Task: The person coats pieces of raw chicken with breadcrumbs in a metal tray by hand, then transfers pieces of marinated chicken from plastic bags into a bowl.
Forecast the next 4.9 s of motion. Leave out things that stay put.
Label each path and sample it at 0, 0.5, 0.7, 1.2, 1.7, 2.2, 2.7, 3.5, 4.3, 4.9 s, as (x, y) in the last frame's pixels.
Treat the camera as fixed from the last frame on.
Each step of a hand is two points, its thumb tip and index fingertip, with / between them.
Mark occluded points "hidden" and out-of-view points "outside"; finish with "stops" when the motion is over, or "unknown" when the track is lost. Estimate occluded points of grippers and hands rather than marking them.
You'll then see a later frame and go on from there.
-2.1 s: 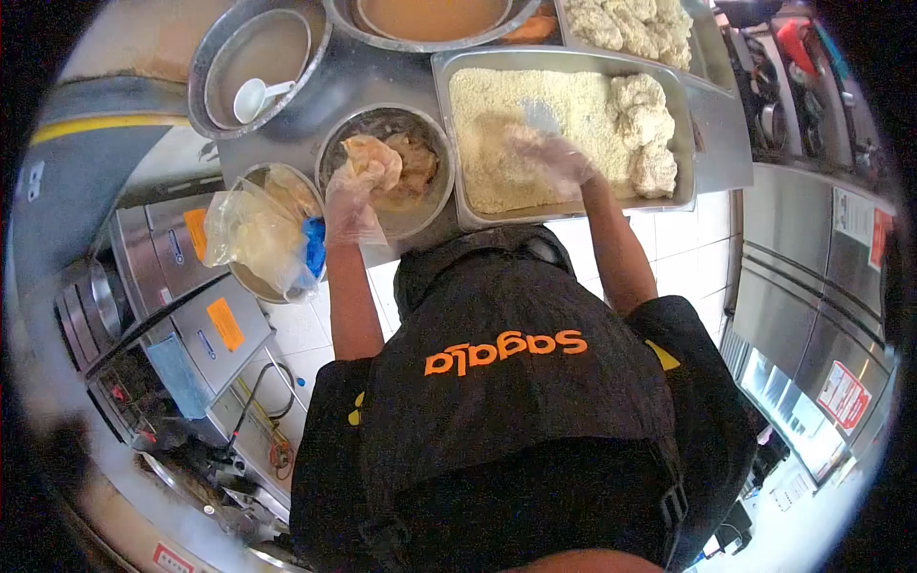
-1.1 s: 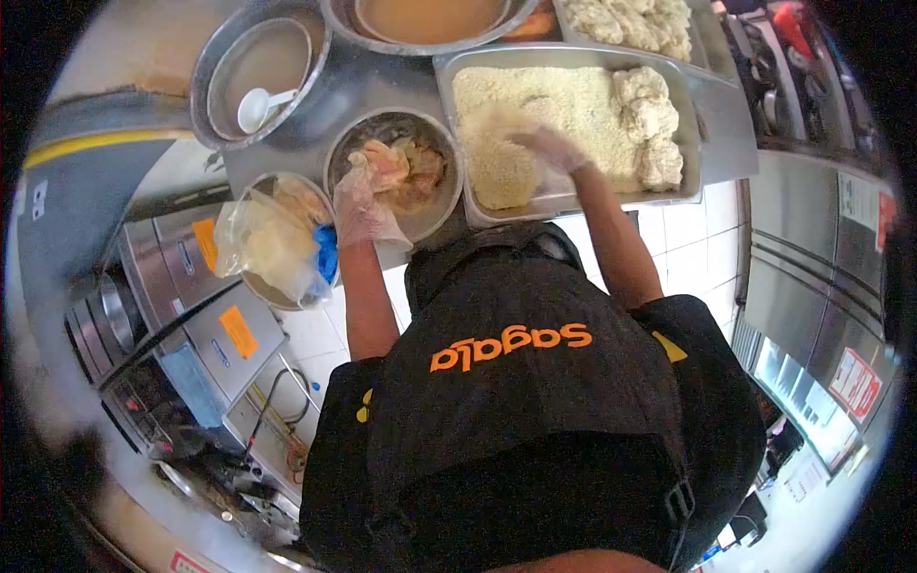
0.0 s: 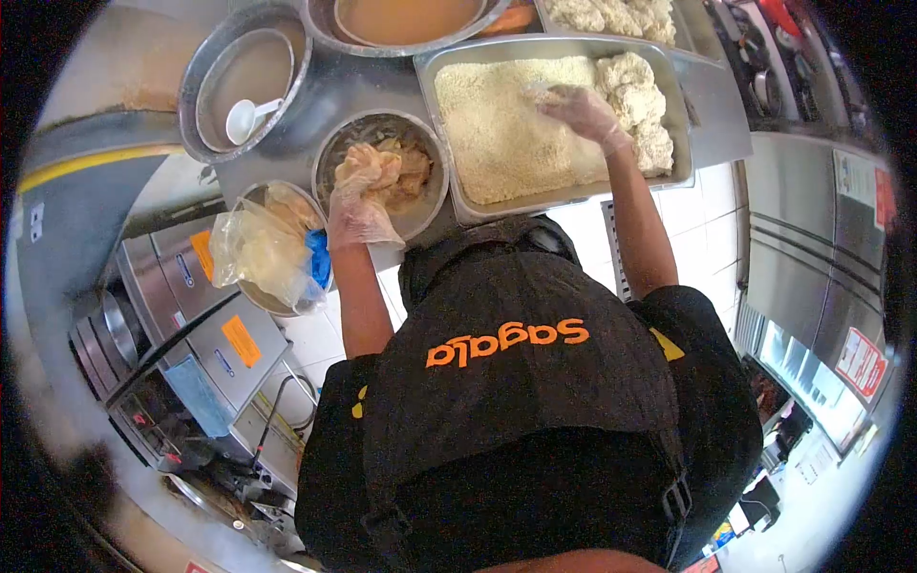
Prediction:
chicken piece: (550, 102) (536, 119) (536, 119) (535, 124) (537, 129) (652, 140) stops
chicken piece: (368, 169) (368, 169) (366, 164) (374, 163) (377, 168) (377, 169) (360, 184) (379, 156) (490, 124) (490, 124)
left hand: (353, 158)/(362, 151) (357, 167)/(359, 156) (348, 159)/(359, 152) (351, 158)/(373, 154) (384, 169)/(389, 155) (373, 154)/(383, 143) (363, 177)/(370, 175) (403, 177)/(387, 157) (400, 154)/(385, 144) (418, 180)/(411, 179)
right hand: (544, 108)/(548, 101) (485, 170)/(478, 159) (476, 156)/(464, 156) (527, 124)/(534, 119) (533, 136)/(539, 117) (654, 141)/(659, 127) (552, 109)/(552, 102) (563, 112)/(562, 99) (531, 92)/(530, 85) (544, 153)/(536, 144)

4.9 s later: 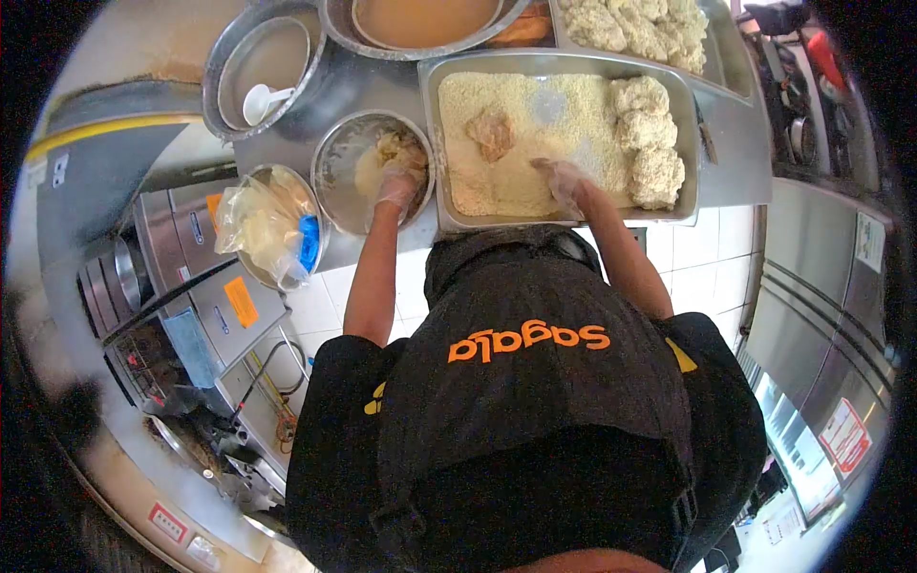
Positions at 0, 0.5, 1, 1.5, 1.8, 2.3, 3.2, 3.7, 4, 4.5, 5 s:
chicken piece: (490, 133) hidden hidden hidden (501, 140) (525, 118) (503, 132) hidden hidden hidden (549, 129)
left hand: (412, 181)/(407, 178) (373, 179)/(371, 167) (369, 170)/(366, 163) (363, 169)/(365, 162) (361, 167)/(360, 161) (355, 172)/(356, 164) (346, 164)/(355, 164) (365, 161)/(364, 144) (363, 154)/(366, 142) (362, 161)/(371, 159) (366, 181)/(370, 170)
right hand: (536, 171)/(533, 160) (464, 103)/(463, 93) (467, 124)/(476, 107) (474, 135)/(485, 106) (483, 145)/(497, 122) (516, 130)/(526, 112) (505, 135)/(506, 116) (482, 139)/(495, 126) (487, 124)/(499, 110) (504, 126)/(527, 101) (539, 143)/(541, 122)

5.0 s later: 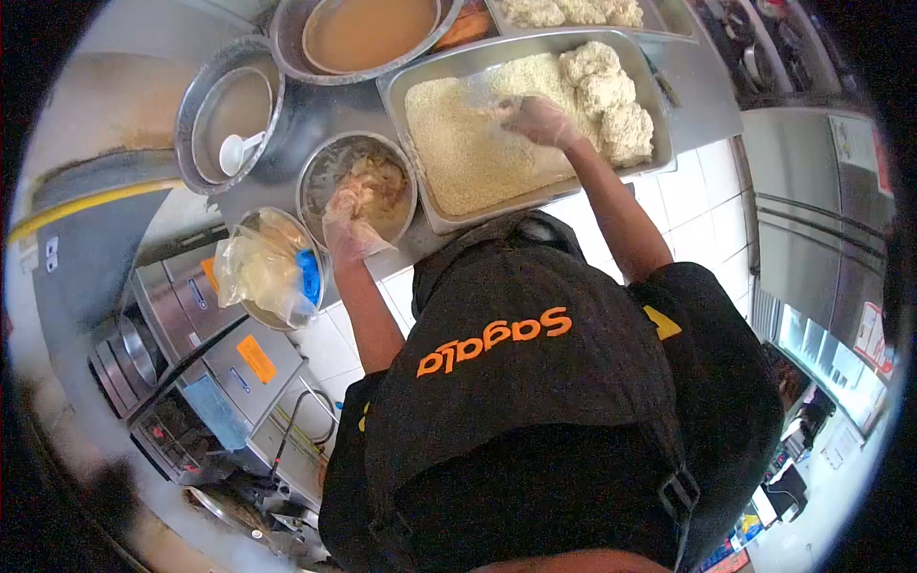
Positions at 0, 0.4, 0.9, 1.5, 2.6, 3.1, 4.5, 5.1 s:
chicken piece: (513, 113) (507, 122) (497, 121) (515, 118) (594, 69) stops
chicken piece: (352, 198) (345, 203) (357, 198) (352, 194) (353, 205) (462, 121) hidden hidden
left hand: (351, 200)/(353, 189) (342, 191)/(353, 187) (331, 189)/(340, 187) (348, 192)/(349, 188) (363, 202)/(354, 202) (462, 118)/(452, 110) (371, 201)/(377, 200) (371, 195)/(373, 187)
right hand: (506, 127)/(504, 107) (490, 183)/(479, 181) (491, 130)/(502, 129) (533, 120)/(529, 109) (430, 135)/(421, 143) (529, 105)/(526, 113) (456, 87)/(461, 82) (444, 143)/(454, 126)

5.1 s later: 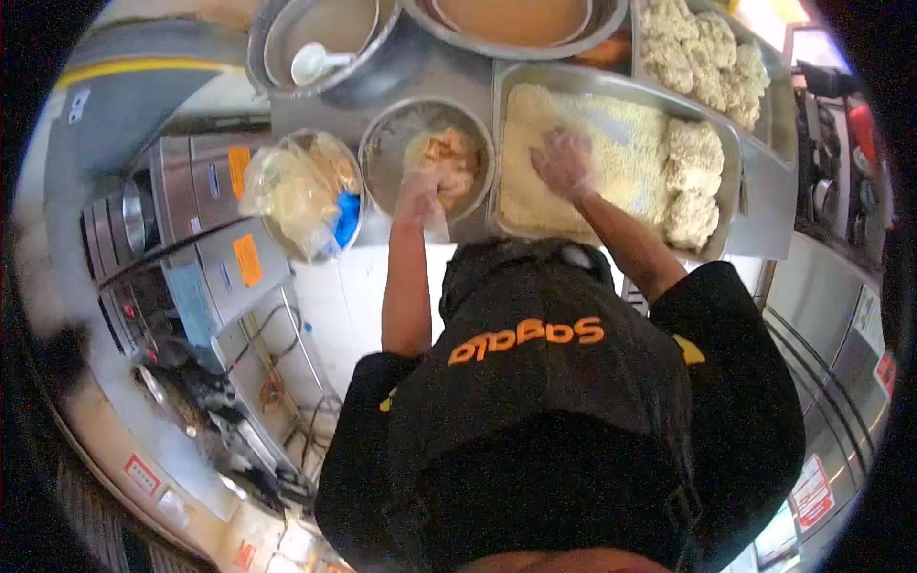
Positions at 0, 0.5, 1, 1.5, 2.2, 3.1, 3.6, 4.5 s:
chicken piece: hidden (572, 145) (603, 152) (585, 158) hidden (575, 171) (593, 172) (607, 149)
chicken piece: (446, 160) (440, 163) (434, 160) (428, 165) (412, 165) (414, 155) (423, 142) (423, 142)
left hand: (443, 169)/(446, 161) (446, 155)/(450, 145) (432, 153)/(441, 152) (432, 157)/(435, 158) (418, 173)/(416, 162) (431, 160)/(433, 151) (420, 153)/(423, 146) (422, 146)/(419, 141)
right hand: (534, 152)/(549, 138) (555, 136)/(571, 118) (588, 156)/(593, 145) (554, 195)/(543, 176) (561, 141)/(570, 136) (575, 186)/(572, 163) (584, 212)/(585, 203) (595, 145)/(603, 137)

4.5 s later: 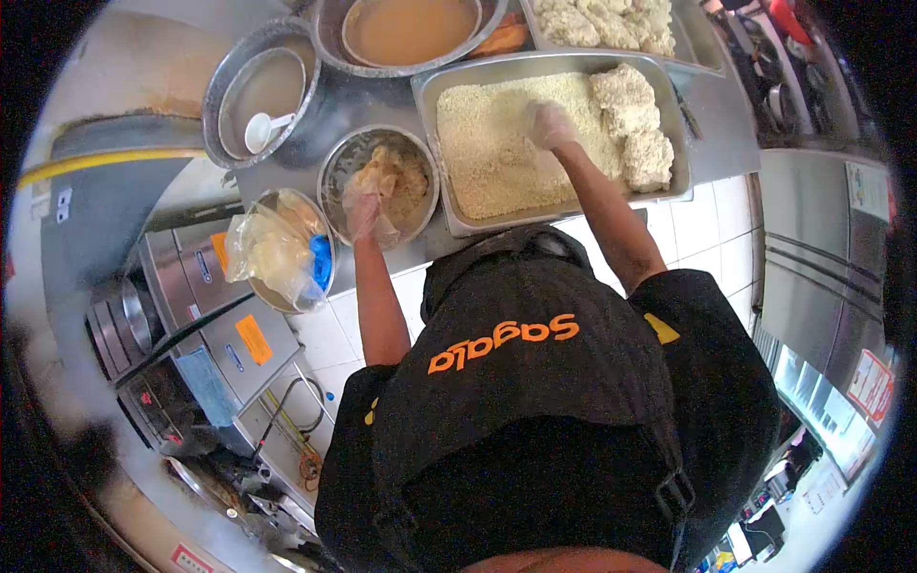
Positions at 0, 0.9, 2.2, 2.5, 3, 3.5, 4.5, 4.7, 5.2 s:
chicken piece: (539, 123) (635, 125) stops
chicken piece: (375, 176) (389, 182) (476, 132) (493, 149) (493, 149) hidden hidden hidden (513, 121)
chicken piece: hidden hidden hidden hidden hidden (400, 175) (390, 190) (381, 189) (377, 192)
left hand: (373, 178)/(371, 175) (379, 167)/(389, 164) (486, 137)/(477, 127) (441, 151)/(425, 147) (406, 186)/(398, 180) (411, 186)/(407, 177) (384, 190)/(390, 185) (389, 181)/(398, 173) (369, 181)/(381, 175)
right hand: (525, 123)/(532, 114) (649, 118)/(650, 110) (554, 93)/(561, 86) (519, 100)/(522, 93) (558, 171)/(549, 154) (513, 117)/(514, 101) (468, 140)/(470, 120) (462, 130)/(480, 102) (503, 135)/(508, 109)

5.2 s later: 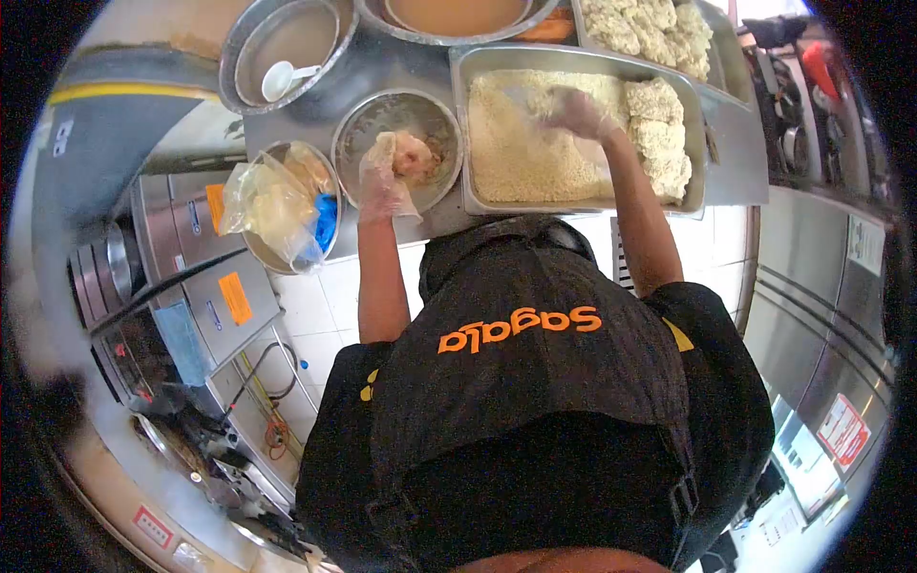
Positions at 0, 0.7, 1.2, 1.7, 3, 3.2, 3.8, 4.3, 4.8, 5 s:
chicken piece: (549, 110) (541, 106) hidden hidden (670, 171) stops
chicken piece: (401, 156) (387, 149) (391, 156) (385, 168) (372, 154) (365, 158) (369, 152) (501, 114) (516, 140) (516, 140)
left hand: (395, 144)/(407, 140) (380, 131)/(391, 133) (390, 140)/(400, 141) (399, 134)/(399, 138) (395, 146)/(396, 141) (395, 157)/(389, 147) (411, 155)/(406, 144) (535, 127)/(537, 116) (401, 134)/(392, 125) (424, 149)/(415, 145)
right hand: (538, 123)/(545, 98) (502, 149)/(502, 140) (522, 95)/(533, 92) (515, 108)/(531, 95) (686, 159)/(689, 155) (689, 142)/(691, 138) (522, 146)/(518, 141) (591, 134)/(588, 139) (553, 104)/(557, 98) (575, 132)/(580, 130)

